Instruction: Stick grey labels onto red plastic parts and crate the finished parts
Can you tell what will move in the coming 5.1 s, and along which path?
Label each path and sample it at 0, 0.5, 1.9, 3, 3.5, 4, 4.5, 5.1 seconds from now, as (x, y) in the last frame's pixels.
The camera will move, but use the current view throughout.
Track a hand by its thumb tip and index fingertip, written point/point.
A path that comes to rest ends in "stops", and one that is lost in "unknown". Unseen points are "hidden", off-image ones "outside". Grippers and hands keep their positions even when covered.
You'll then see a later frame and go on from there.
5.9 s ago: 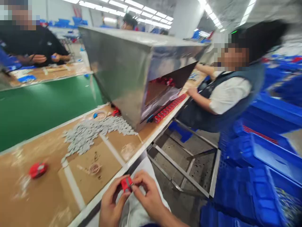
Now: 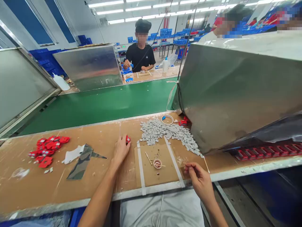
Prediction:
red plastic part: (127, 140) (127, 169) (144, 178) (150, 183) (150, 184) (149, 183) stops
thin wooden glue stick: (161, 166) (161, 166) (161, 160) (154, 176) (152, 178) (161, 164) stops
left hand: (130, 142)/(128, 136) (125, 168)/(126, 161) (148, 183)/(147, 177) (151, 186)/(151, 180) (150, 186)/(151, 180) (150, 185)/(150, 179) (149, 185)/(149, 178) (149, 188)/(149, 175)
right hand: (189, 167)/(185, 167) (187, 171)/(183, 172) (165, 162)/(164, 164) (160, 174)/(162, 179) (156, 177)/(157, 182) (165, 164)/(165, 168) (171, 141)/(169, 140) (177, 146)/(177, 147)

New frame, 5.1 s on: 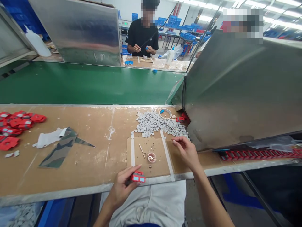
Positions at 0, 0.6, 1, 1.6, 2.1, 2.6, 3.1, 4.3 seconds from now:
red plastic part: (138, 177) (144, 182) (142, 181) (143, 180) (144, 182) (145, 184) (144, 183) (146, 189)
small grey label: (173, 141) (174, 163) (171, 170) (156, 177) (151, 178) (148, 180) (147, 178) (150, 189)
left hand: (140, 182)/(141, 168) (146, 187)/(147, 171) (146, 186)/(145, 176) (146, 185)/(147, 170) (146, 185)/(148, 174) (147, 185)/(149, 176) (146, 185)/(148, 177) (148, 190)/(152, 182)
right hand: (174, 142)/(173, 142) (174, 163)/(174, 164) (172, 169)/(170, 168) (157, 176)/(154, 171) (152, 177)/(149, 179) (149, 180)/(150, 186) (150, 182)/(146, 188) (150, 185)/(154, 193)

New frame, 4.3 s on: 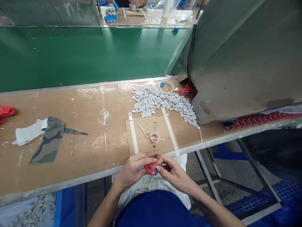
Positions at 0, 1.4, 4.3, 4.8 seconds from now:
red plastic part: (151, 168) (169, 189) hidden hidden
small grey label: (155, 168) (170, 188) hidden hidden
left hand: (154, 170)/(156, 161) (166, 199)/(166, 188) unknown
right hand: (156, 165)/(159, 170) (175, 201)/(167, 181) unknown

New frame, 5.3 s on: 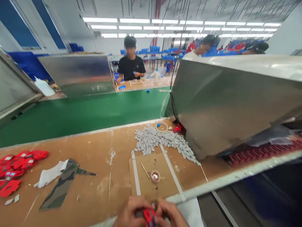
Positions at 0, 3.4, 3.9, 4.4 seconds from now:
red plastic part: (149, 216) (238, 159) (238, 157) (237, 160)

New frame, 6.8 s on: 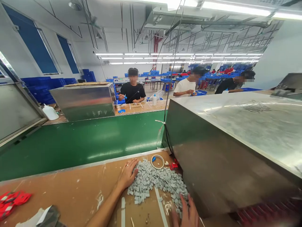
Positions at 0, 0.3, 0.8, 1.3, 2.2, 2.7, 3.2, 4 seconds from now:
left hand: (137, 168)/(139, 161) (140, 170)/(141, 162) (137, 200)/(136, 175) (153, 185)/(150, 167) (152, 189)/(146, 166) (143, 188)/(139, 170) (148, 207)/(146, 177) (146, 172)/(143, 160)
right hand: (174, 207)/(182, 193) (167, 195)/(172, 184) (155, 205)/(163, 183) (153, 190)/(158, 173) (150, 191)/(153, 172) (147, 196)/(148, 174) (154, 194)/(154, 174) (159, 186)/(161, 169)

